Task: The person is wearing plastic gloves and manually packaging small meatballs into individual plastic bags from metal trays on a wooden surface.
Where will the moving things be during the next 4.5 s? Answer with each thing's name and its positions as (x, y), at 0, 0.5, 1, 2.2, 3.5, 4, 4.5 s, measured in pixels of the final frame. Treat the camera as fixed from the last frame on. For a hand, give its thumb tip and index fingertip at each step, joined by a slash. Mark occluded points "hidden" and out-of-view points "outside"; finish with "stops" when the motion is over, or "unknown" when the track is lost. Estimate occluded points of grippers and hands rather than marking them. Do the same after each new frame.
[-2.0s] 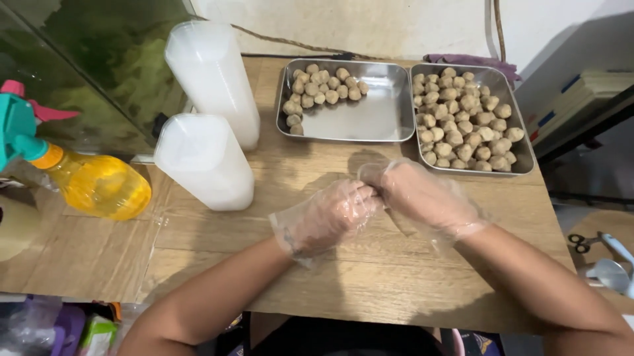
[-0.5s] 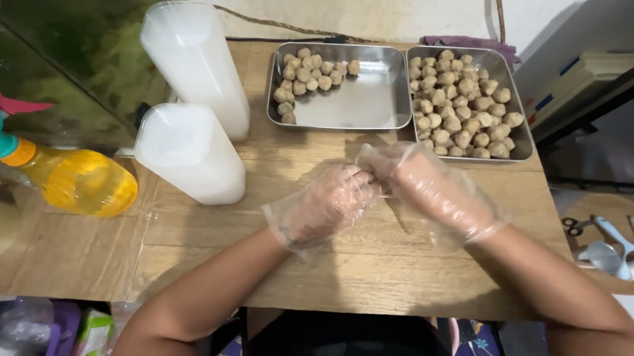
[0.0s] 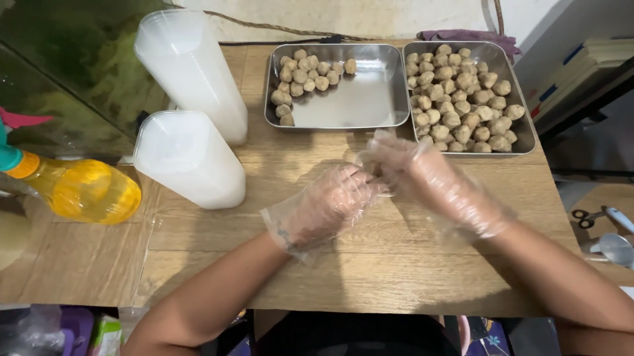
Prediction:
clear plastic lid: hidden hidden (175, 139) (387, 165) hidden hidden hidden
handful of meatballs: (372, 168) (373, 175) (373, 182) (373, 182) hidden hidden hidden
left hand: (370, 192)/(373, 185) (386, 201)/(385, 182) (165, 187)/(191, 103) (357, 164)/(341, 130) (250, 175)/(273, 156) (124, 56)/(130, 78) (114, 28)/(121, 36)
right hand: (392, 177)/(378, 169) (385, 162)/(378, 164) (390, 145)/(380, 137) (390, 193)/(372, 118) (329, 142)/(344, 154) (394, 159)/(374, 158) (394, 158)/(378, 142)

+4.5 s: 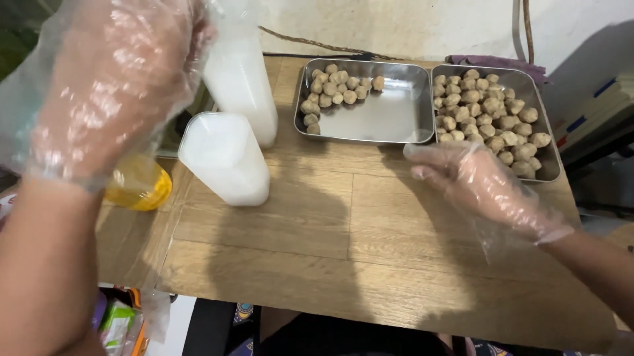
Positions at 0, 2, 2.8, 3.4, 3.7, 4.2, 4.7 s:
small clear plastic tub: (226, 25) (389, 168) (391, 176) (389, 180) (389, 175) (394, 177) (394, 177)
handful of meatballs: hidden hidden (351, 93) (373, 138) (394, 178) stops
left hand: (180, 31)/(183, 39) (385, 193)/(384, 190) (393, 199)/(398, 186) (372, 173)/(383, 173) (398, 183)/(407, 181) (301, 171)/(315, 115) (209, 179)/(246, 100)
right hand: (417, 172)/(402, 155) (386, 161)/(376, 154) (342, 103)/(347, 91) (377, 159)/(371, 169) (399, 154)/(379, 171) (451, 122)/(444, 122) (430, 141)/(423, 139)

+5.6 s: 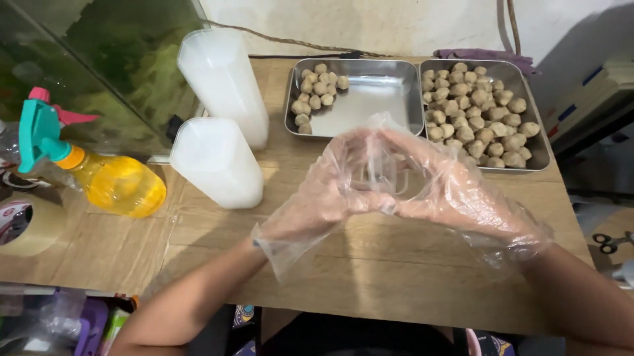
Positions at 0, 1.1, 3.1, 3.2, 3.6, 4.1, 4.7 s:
small clear plastic tub: hidden hidden (347, 98) (378, 151) (372, 173) (379, 176) (377, 174)
left hand: (390, 206)/(386, 131) (383, 177)/(379, 159) (321, 123)/(341, 118) (359, 179)/(371, 170) (369, 203)/(374, 187) (374, 201)/(372, 194) (380, 203)/(371, 189)
right hand: (390, 212)/(379, 126) (373, 179)/(369, 142) (374, 93)/(342, 86) (349, 90)/(331, 80) (339, 95)/(344, 90) (387, 158)/(383, 149) (353, 128)/(353, 123)

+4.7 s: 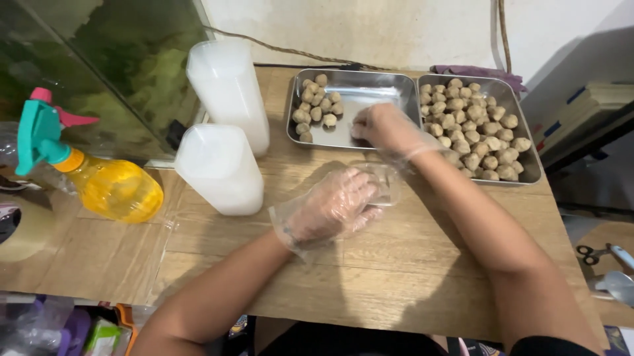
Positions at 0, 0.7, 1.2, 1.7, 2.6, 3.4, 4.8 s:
clear plastic lid: hidden hidden hidden hidden hidden (231, 141) (387, 182)
shorter stack of plastic lids: (221, 169) (224, 152) (252, 165) stops
meatball: (359, 129) (384, 192) (392, 197) (392, 197) (392, 197) (392, 197) hidden
meatball: (330, 121) (354, 155) (372, 179) (377, 185) (377, 185) (377, 185) hidden
left hand: (380, 213)/(371, 200) (335, 118)/(340, 119) (375, 165)/(372, 155) (330, 105)/(341, 108) (391, 195)/(386, 188) (253, 161)/(211, 94) (392, 200)/(395, 172)
right hand: (352, 139)/(352, 134) (382, 177)/(379, 172) (404, 158)/(401, 153) (405, 162)/(399, 157) (399, 161)/(393, 153) (407, 161)/(400, 151) (400, 200)/(387, 164)

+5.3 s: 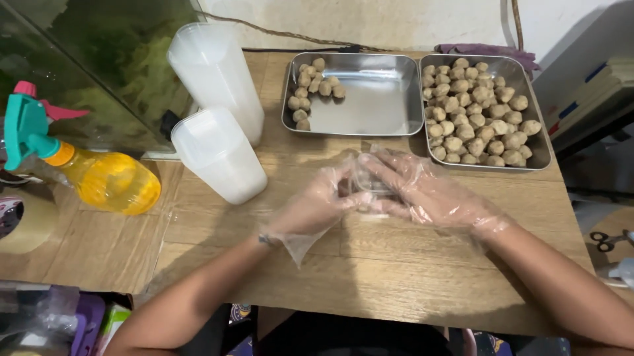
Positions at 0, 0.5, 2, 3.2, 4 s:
small clear plastic tub: (372, 188) (371, 199) (505, 272) hidden hidden
small clear plastic tub: hidden hidden hidden (367, 196) (382, 204)
clear plastic lid: (373, 180) (372, 193) (505, 268) hidden hidden
left hand: (370, 200)/(371, 170) (378, 247)/(363, 171) (210, 77)/(219, 81) (370, 216)/(365, 221) (310, 93)/(303, 91)
right hand: (380, 209)/(362, 163) (369, 229)/(348, 171) (334, 98)/(333, 96) (394, 179)/(388, 166) (329, 99)/(330, 96)

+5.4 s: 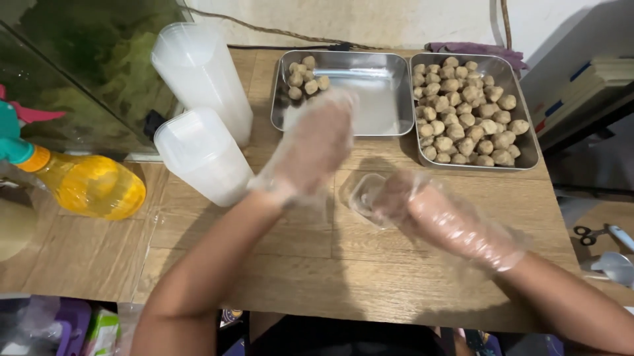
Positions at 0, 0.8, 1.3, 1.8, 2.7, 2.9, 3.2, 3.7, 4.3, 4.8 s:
clear plastic lid: hidden hidden hidden hidden (193, 139) (196, 137) (190, 138) (192, 135) (241, 146) (398, 208)
handful of meatballs: (374, 201) (364, 222) stops
left hand: (332, 116)/(341, 134) (357, 172)/(349, 175) (315, 131)/(298, 125) (236, 77)/(211, 16) (212, 181)/(158, 151) (203, 184)/(199, 112) (191, 180)/(198, 118) (193, 177)/(204, 122) (292, 199)/(269, 100) (395, 250)/(377, 161)
right hand: (392, 187)/(376, 186) (310, 109)/(313, 106) (397, 170)/(389, 160) (390, 213)/(382, 207) (392, 215)/(379, 206) (392, 213)/(381, 204) (394, 207)/(384, 200) (397, 209)/(385, 199) (394, 232)/(395, 160) (400, 233)/(387, 176)

